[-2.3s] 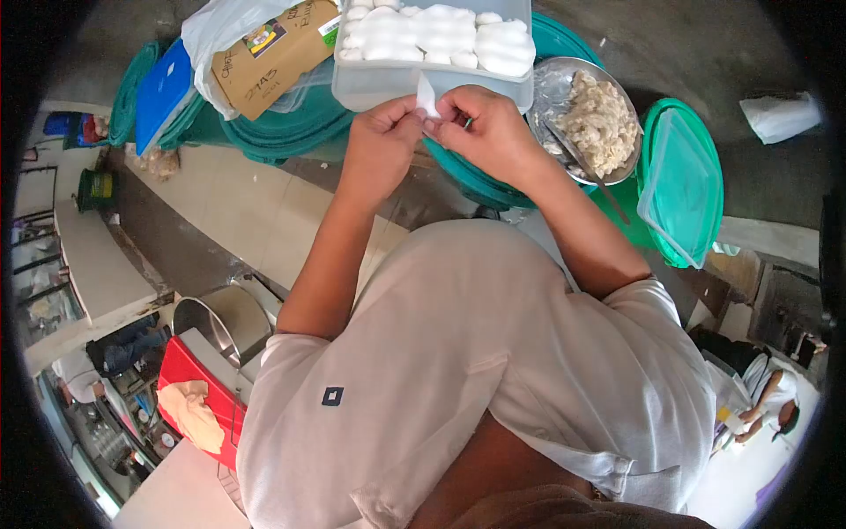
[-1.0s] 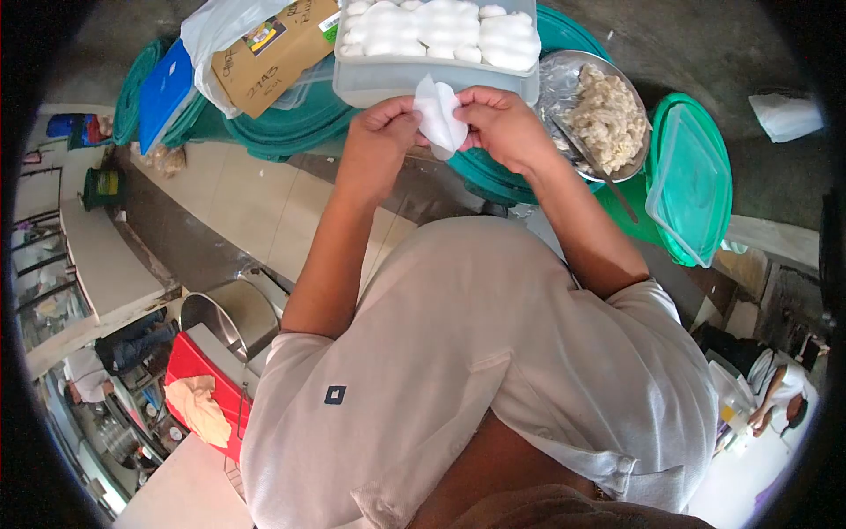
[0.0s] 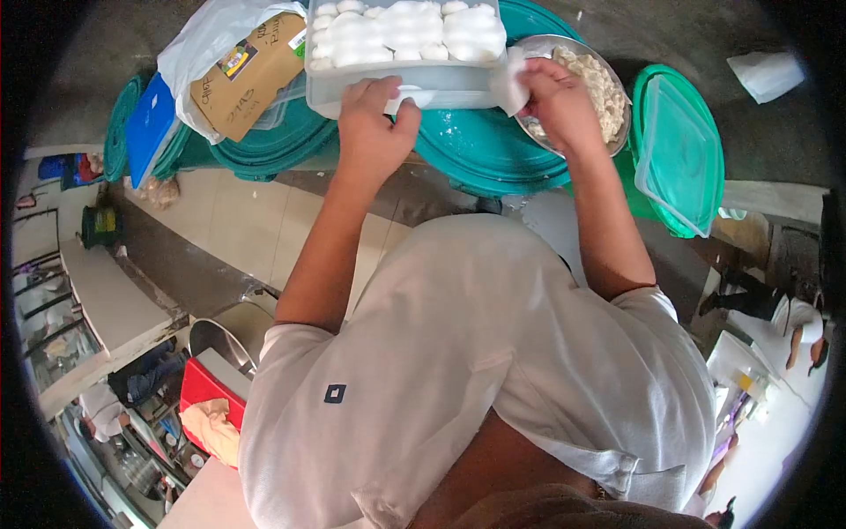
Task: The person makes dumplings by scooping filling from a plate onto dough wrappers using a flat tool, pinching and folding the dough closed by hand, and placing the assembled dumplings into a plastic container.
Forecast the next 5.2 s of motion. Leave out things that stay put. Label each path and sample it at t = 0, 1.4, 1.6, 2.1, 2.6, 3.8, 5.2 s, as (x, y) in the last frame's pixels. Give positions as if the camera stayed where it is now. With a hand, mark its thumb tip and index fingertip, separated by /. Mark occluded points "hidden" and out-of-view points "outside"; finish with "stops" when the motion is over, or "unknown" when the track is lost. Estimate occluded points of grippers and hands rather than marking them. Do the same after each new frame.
white dough wrapper: (510, 81) (543, 181) (549, 177) (553, 174) (534, 147) (572, 148) (568, 162)
flat metal spreader: hidden (626, 169) (618, 165) (605, 178) (595, 174) hidden (606, 160)
left hand: (402, 99)/(398, 76) (538, 149)/(539, 151) (539, 144)/(544, 143) (540, 137)/(547, 130) (518, 117)/(529, 115) (557, 112)/(572, 114) (575, 167)/(574, 156)
right hand: (522, 73)/(512, 69) (651, 182)/(639, 173) (646, 177)/(635, 171) (634, 198)/(619, 188) (632, 204)/(622, 187) (596, 176)/(598, 166) (585, 174)/(582, 172)

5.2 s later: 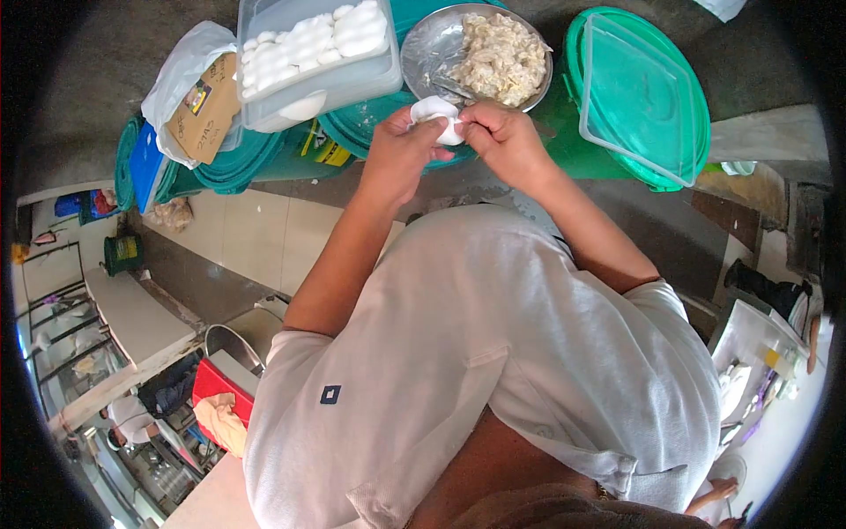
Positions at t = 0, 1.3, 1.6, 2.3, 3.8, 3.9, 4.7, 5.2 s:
white dough wrapper: (438, 118) (434, 129) (439, 136) (440, 131) (446, 138) (448, 140) (448, 144) (442, 128)
left hand: (443, 120)/(446, 110) (441, 124)/(441, 119) (445, 130)/(446, 123) (439, 123)/(443, 120) (439, 131)/(447, 131) (439, 132)/(446, 131) (437, 131)/(451, 131) (444, 133)/(437, 109)

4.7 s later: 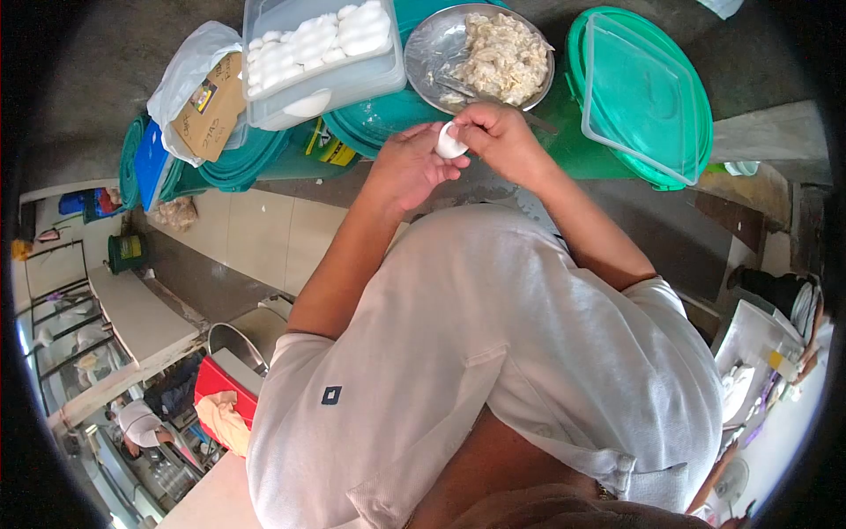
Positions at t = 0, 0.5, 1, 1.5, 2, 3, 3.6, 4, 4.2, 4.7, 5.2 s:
white dough wrapper: (451, 140) (445, 125) (453, 137) (461, 138) (483, 137) (293, 51) hidden hidden hidden hidden hidden
white dough wrapper: (308, 103) (308, 103) (308, 103) (308, 103) (308, 103) (308, 103) hidden hidden hidden (305, 80) (418, 115)
flat metal spreader: (489, 101) (489, 101) (489, 101) (489, 101) (489, 101) (489, 101) (489, 101) (489, 101) (489, 101) (489, 101) (461, 89)
left hand: (440, 127)/(454, 128) (447, 129)/(440, 106) (441, 122)/(456, 121) (452, 121)/(462, 121) (474, 119)/(483, 117) (287, 114)/(284, 104) (310, 113)/(304, 95) (316, 115)/(310, 93) (315, 107)/(311, 94) (287, 73)/(304, 74) (411, 104)/(415, 104)
right hand: (455, 130)/(452, 132) (461, 116)/(456, 131) (465, 126)/(460, 128) (472, 123)/(465, 130) (490, 124)/(489, 120) (289, 53)/(298, 43) (251, 34)/(256, 29) (254, 33)/(261, 32) (256, 33)/(262, 29) (376, 41)/(394, 38) (521, 119)/(510, 113)

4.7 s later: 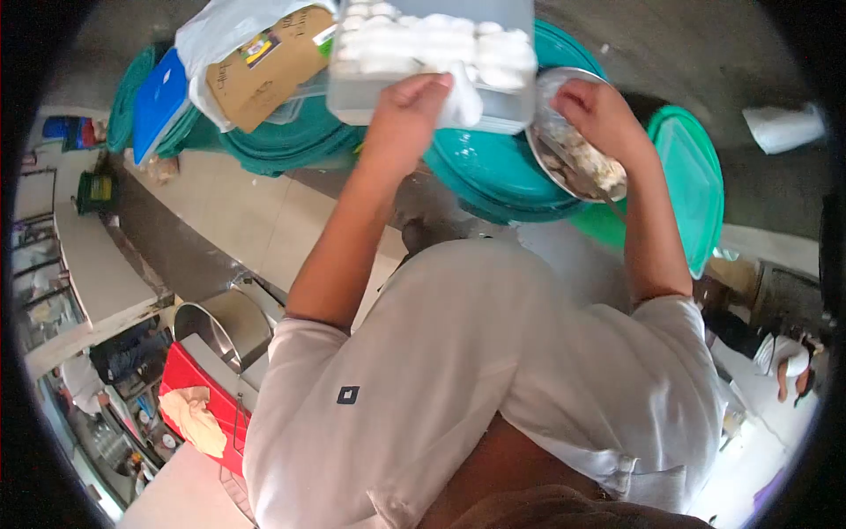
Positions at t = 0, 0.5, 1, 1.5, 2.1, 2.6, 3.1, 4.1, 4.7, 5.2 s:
white dough wrapper: (459, 101) (558, 192) (534, 188) (533, 193) (548, 193) (547, 199) (548, 189) (546, 161) (594, 188) (592, 194)
flat metal spreader: (584, 175) (581, 174) (613, 208) (594, 184) (590, 213) (620, 208) (596, 212) (611, 201) hidden hidden
left hand: (443, 82)/(454, 89) (559, 181)/(554, 177) (536, 164)/(528, 166) (531, 162)/(533, 165) (541, 159)/(547, 155) (540, 161)/(551, 161) (541, 157)/(552, 158) (534, 125)/(547, 131) (576, 143)/(598, 153) (594, 171)/(594, 170)
right hand: (554, 103)/(560, 102) (615, 213)/(604, 201) (645, 238)/(634, 224) (627, 214)/(618, 199) (625, 249)/(617, 231) (649, 228)/(641, 217) (638, 252)/(629, 236) (631, 225)/(628, 213) (606, 221)/(618, 209) (605, 207)/(604, 200)

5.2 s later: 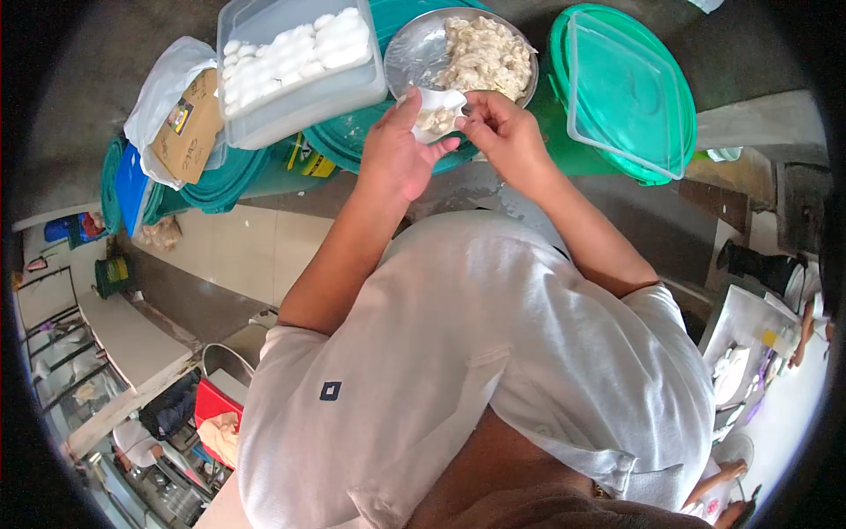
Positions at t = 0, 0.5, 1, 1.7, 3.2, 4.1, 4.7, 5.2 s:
white dough wrapper: (436, 115) (438, 119) (432, 127) (429, 142) (427, 142) (433, 143) stops
left hand: (412, 92)/(429, 91) (456, 128)/(454, 115) (440, 126)/(443, 118) (435, 139)/(437, 134) (425, 139)/(433, 137) (425, 135)/(433, 133) (419, 123)/(439, 128) (424, 122)/(443, 128)
right hand: (464, 122)/(465, 116) (470, 127)/(467, 122) (458, 131)/(459, 131) (452, 142)/(450, 137) (444, 143)/(444, 138) (443, 142)/(446, 140) (444, 130)/(442, 130) (442, 131)/(444, 131)

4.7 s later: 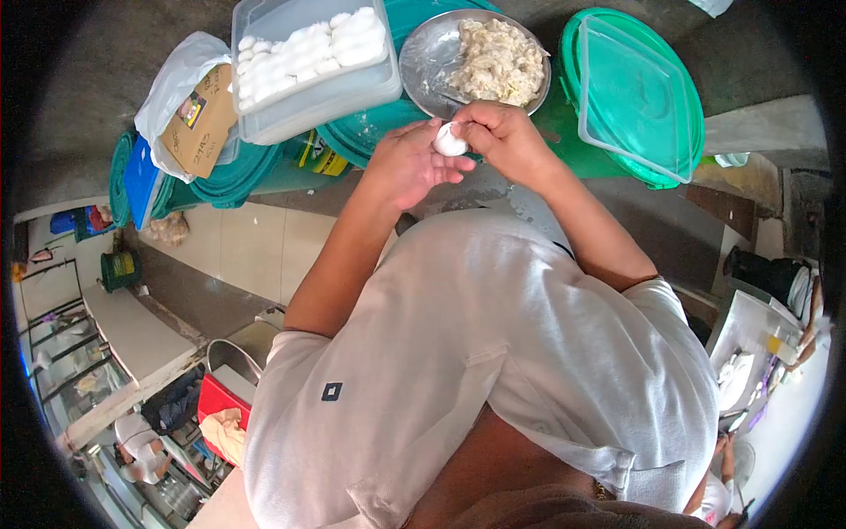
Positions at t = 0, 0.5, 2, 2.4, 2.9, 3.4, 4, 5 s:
white dough wrapper: (449, 139) (453, 140) (445, 130) (374, 111) (271, 80) hidden hidden hidden
left hand: (436, 121)/(455, 127) (440, 120)/(458, 126) (439, 113)/(450, 114) (352, 106)/(378, 101) (246, 94)/(263, 82) (256, 94)/(246, 81) (264, 96)/(249, 84) (237, 125)/(231, 121)
right hand: (460, 128)/(457, 128) (458, 128)/(459, 130) (457, 119)/(451, 121) (403, 115)/(392, 97) (275, 85)/(275, 68) (240, 26)/(248, 19) (240, 37)/(249, 34) (257, 59)/(267, 51)

